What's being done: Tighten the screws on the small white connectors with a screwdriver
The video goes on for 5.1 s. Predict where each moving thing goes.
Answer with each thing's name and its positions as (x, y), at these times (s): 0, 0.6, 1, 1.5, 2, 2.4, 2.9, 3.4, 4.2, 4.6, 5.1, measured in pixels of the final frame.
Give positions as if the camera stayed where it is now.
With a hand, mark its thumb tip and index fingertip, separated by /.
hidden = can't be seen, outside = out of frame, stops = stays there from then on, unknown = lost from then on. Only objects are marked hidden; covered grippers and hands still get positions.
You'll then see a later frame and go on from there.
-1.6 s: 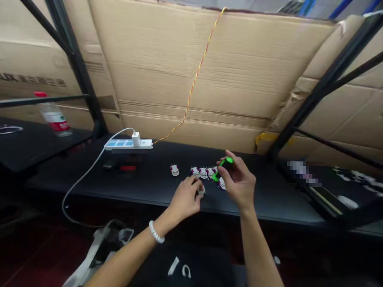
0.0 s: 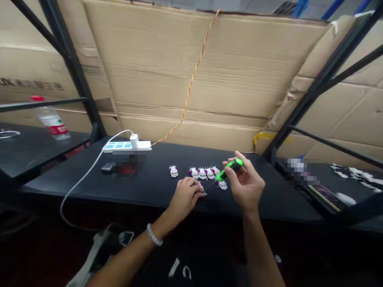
green and black screwdriver: (223, 175) (220, 172) (215, 170) (216, 168) (216, 167) (214, 168) (211, 168) stops
right hand: (226, 168)/(234, 153) (221, 166)/(228, 150) (212, 164)/(216, 148) (213, 163)/(217, 147) (212, 161)/(216, 145) (209, 162)/(213, 146) (206, 164)/(208, 147) (209, 164)/(207, 148) (210, 163)/(207, 151) (212, 164)/(210, 147) (211, 165)/(210, 149)

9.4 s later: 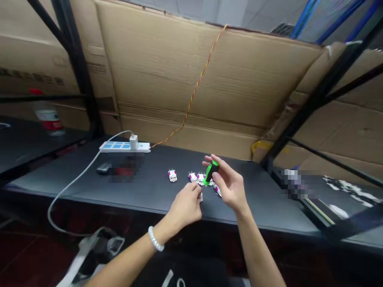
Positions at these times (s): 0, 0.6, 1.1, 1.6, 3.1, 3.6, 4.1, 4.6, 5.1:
green and black screwdriver: (208, 178) (206, 177) (208, 178) (208, 178) (210, 178) (211, 179) (274, 199) stops
small white and purple connector: (200, 197) (200, 196) (201, 197) (201, 197) (200, 196) (200, 196) (197, 192) (194, 189) (194, 189)
left hand: (198, 198)/(203, 199) (198, 198)/(202, 199) (197, 198)/(203, 198) (198, 199)/(202, 199) (196, 199)/(203, 199) (196, 198)/(202, 199) (211, 193)/(213, 199) (212, 193)/(216, 198) (212, 195)/(215, 202)
right hand: (212, 173)/(210, 157) (209, 173)/(207, 156) (210, 172)/(208, 158) (211, 172)/(209, 158) (201, 166)/(210, 163) (206, 162)/(216, 170) (289, 177)/(286, 186) (290, 177)/(285, 187) (286, 177)/(281, 186)

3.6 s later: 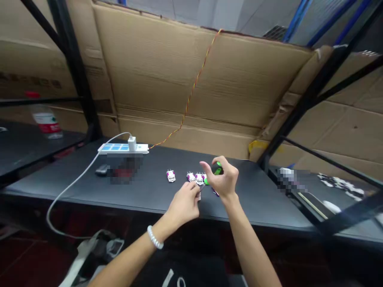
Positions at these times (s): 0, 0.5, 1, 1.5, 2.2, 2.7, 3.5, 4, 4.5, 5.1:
green and black screwdriver: (209, 179) (270, 196) (270, 198) (268, 198) (263, 197) (258, 197) (256, 197) (253, 195) stops
small white and purple connector: (199, 195) (196, 192) (193, 189) (193, 189) (194, 191) (195, 193) stops
left hand: (195, 198)/(200, 199) (209, 193)/(212, 198) (211, 193)/(214, 198) (210, 194)/(213, 201) (201, 194)/(205, 196) (195, 190)/(198, 195) stops
right hand: (203, 162)/(214, 170) (283, 175)/(281, 184) (284, 175)/(279, 184) (280, 175)/(276, 184) (272, 175)/(269, 184) (266, 174)/(263, 183) (263, 175)/(261, 183) (259, 173)/(258, 182) stops

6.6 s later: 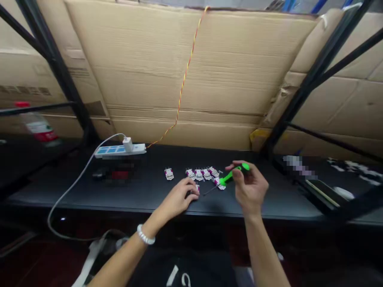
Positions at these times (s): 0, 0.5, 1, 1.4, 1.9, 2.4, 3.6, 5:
green and black screwdriver: (226, 179) (217, 176) (213, 175) (211, 175) (204, 174) stops
right hand: (233, 167)/(233, 165) (221, 166)/(222, 163) (214, 166)/(216, 162) (212, 165)/(214, 161) (206, 168)/(206, 153) (209, 168)/(205, 152) (206, 172)/(206, 156) (203, 171)/(204, 154)

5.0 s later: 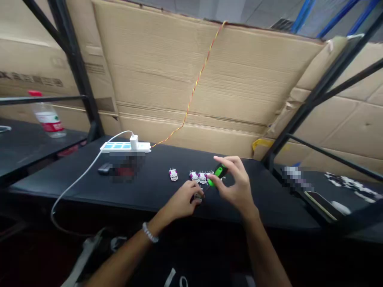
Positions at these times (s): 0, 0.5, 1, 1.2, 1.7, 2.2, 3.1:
green and black screwdriver: (214, 178) (213, 177) (215, 179) (214, 178) (216, 180) (214, 178) (224, 176)
right hand: (213, 174)/(215, 158) (216, 171)/(214, 155) (214, 173)/(216, 159) (217, 174)/(216, 156) (214, 174)/(217, 161) (218, 174)/(217, 155) (233, 172)/(237, 157)

